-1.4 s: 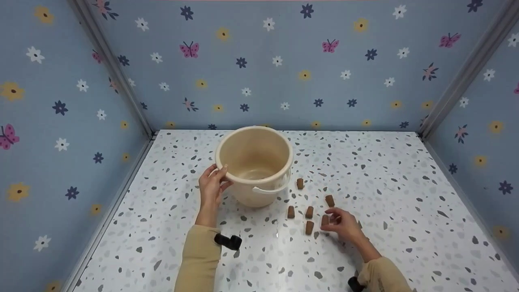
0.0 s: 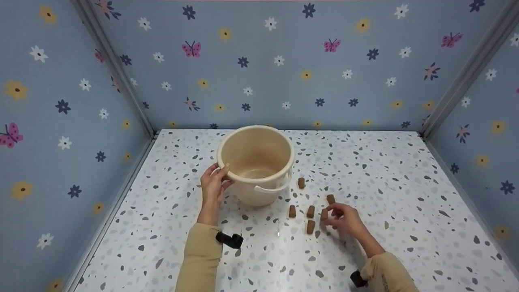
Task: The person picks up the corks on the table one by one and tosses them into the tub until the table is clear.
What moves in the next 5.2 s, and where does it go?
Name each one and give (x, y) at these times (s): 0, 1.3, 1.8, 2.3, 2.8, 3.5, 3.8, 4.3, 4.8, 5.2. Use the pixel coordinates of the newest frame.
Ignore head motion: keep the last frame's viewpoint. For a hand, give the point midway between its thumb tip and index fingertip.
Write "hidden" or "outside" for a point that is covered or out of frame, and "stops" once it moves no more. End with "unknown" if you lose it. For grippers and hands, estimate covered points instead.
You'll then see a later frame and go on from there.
brown cork: (324, 215) (303, 171) (286, 157) (274, 152) hidden hidden hidden hidden hidden hidden
right hand: (318, 212) (298, 169) (281, 155) (270, 148) (275, 144) (299, 146) (310, 152) (320, 167) (324, 181) (325, 190)

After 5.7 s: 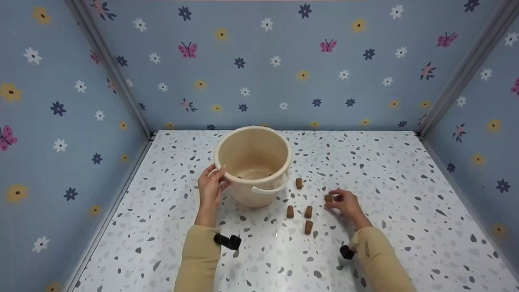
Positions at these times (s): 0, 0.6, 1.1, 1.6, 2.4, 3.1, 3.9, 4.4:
brown cork: (328, 199) (328, 199) (328, 199) (327, 191) (316, 166) (292, 154) hidden hidden
right hand: (322, 194) (322, 197) (321, 196) (320, 187) (309, 163) (284, 152) (267, 150) (276, 148)

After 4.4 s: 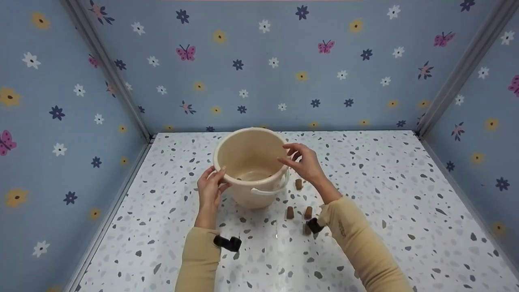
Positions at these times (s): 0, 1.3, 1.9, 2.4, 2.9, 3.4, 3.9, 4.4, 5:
brown cork: (298, 184) (298, 184) (298, 184) (298, 184) (298, 184) (300, 184) (308, 183) (315, 174) (308, 162)
right hand: (275, 149) (299, 163) (298, 178) (294, 180) (293, 180) (294, 181) (303, 179) (309, 171) (302, 159)

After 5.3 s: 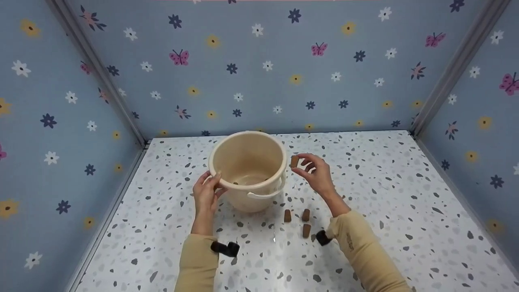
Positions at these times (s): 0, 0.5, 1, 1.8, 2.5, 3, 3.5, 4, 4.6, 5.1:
brown cork: (294, 161) (273, 159) hidden hidden hidden hidden hidden hidden hidden hidden
brown cork: (306, 215) (306, 215) (306, 215) (306, 215) (306, 215) (306, 215) (306, 215) (306, 215) (305, 214) (307, 202)
right hand: (289, 159) (267, 157) (262, 155) (281, 164) (293, 182) (297, 197) (299, 206) (299, 210) (299, 208) (301, 197)

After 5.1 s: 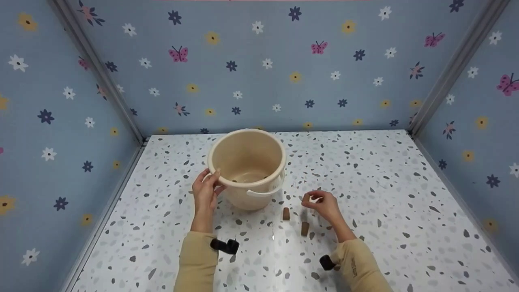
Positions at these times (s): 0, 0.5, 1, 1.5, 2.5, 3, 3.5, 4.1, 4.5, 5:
brown cork: (306, 200) (304, 181) (292, 163) (276, 154) hidden hidden hidden hidden hidden hidden
right hand: (299, 195) (297, 177) (285, 160) (269, 152) (263, 153) (272, 163) (285, 181) (296, 199) (301, 210) (299, 222)

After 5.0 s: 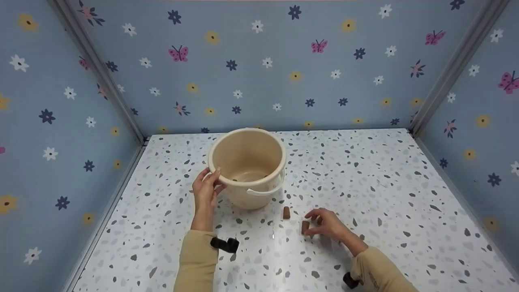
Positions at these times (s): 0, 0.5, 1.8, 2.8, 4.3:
brown cork: (305, 228) (304, 227) (303, 210) (292, 183) (264, 155)
right hand: (299, 221) (298, 225) (296, 208) (286, 180) (258, 153)

